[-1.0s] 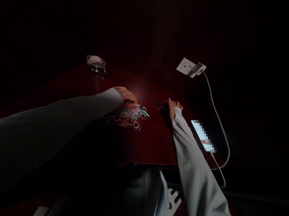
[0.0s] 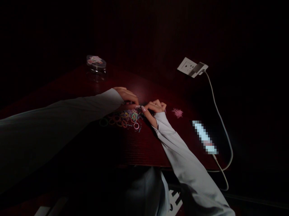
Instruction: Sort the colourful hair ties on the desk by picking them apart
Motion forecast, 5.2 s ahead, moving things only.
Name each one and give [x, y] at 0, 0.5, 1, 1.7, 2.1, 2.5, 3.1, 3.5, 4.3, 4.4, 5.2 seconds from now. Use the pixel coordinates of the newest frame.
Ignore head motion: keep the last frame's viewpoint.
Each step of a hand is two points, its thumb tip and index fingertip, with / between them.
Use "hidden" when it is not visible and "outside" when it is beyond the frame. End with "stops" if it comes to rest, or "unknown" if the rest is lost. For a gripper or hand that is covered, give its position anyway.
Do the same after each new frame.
small pink hair tie: [140, 107] [141, 108] [142, 106] [154, 105] [178, 110] hidden hidden hidden hidden hidden hidden
left hand: [138, 107]/[137, 108] [138, 106]/[137, 109] [138, 106]/[137, 108] [137, 105]/[136, 107] [136, 106]/[136, 108] [137, 106]/[136, 109] [133, 91]/[128, 97] [133, 93]/[130, 98] [134, 97]/[129, 101] stops
right hand: [140, 106]/[141, 113] [141, 105]/[140, 112] [143, 105]/[143, 112] [158, 104]/[158, 109] [182, 111]/[182, 115] [191, 108]/[189, 114] [144, 103]/[147, 111] [146, 100]/[144, 103] [137, 109]/[137, 109] stops

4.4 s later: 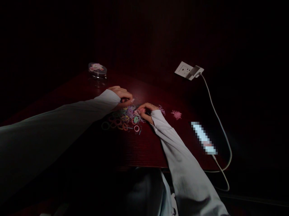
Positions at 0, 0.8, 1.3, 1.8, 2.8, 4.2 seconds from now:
left hand: [133, 100]/[129, 105] [133, 101]/[129, 105] [133, 102]/[129, 106] [133, 103]/[129, 107] [134, 102]/[129, 107] [136, 105]/[134, 109]
right hand: [138, 111]/[137, 111] [137, 111]/[136, 110] [137, 113]/[137, 112] [138, 108]/[139, 107] [133, 116]/[135, 115] [139, 105]/[137, 110]

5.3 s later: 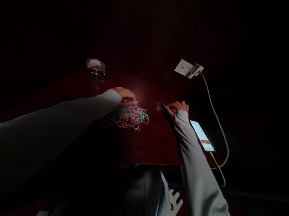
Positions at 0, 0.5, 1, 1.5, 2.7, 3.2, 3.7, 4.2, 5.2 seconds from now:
small pink hair tie: hidden hidden hidden [138, 110] [178, 113] hidden hidden hidden hidden
tangled bunch of colourful hair ties: [129, 116] [129, 116] [129, 116] [129, 116] [129, 116] [129, 116] [129, 116] [129, 116] [124, 110]
left hand: [136, 103]/[132, 105] [136, 104]/[133, 106] [136, 106]/[134, 108] [137, 109]/[133, 110] [136, 108]/[133, 110] [136, 100]/[131, 103] [131, 83]/[136, 95] [125, 67]/[134, 84] [111, 59]/[121, 79]
right hand: [165, 105]/[166, 107] [164, 106]/[165, 107] [156, 104]/[156, 104] [139, 112]/[138, 107] [182, 111]/[183, 115] [188, 105]/[184, 109] [145, 97]/[141, 91] [148, 95]/[144, 93] [135, 99]/[137, 97]

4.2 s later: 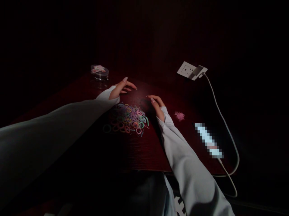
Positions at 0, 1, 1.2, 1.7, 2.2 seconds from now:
left hand: [126, 73]/[136, 89] [114, 65]/[123, 85] [113, 64]/[124, 85] [118, 66]/[126, 86] [124, 72]/[127, 87]
right hand: [150, 99]/[146, 97] [137, 104]/[139, 101] [141, 102]/[143, 101] [142, 105]/[144, 103] [142, 111]/[141, 106]

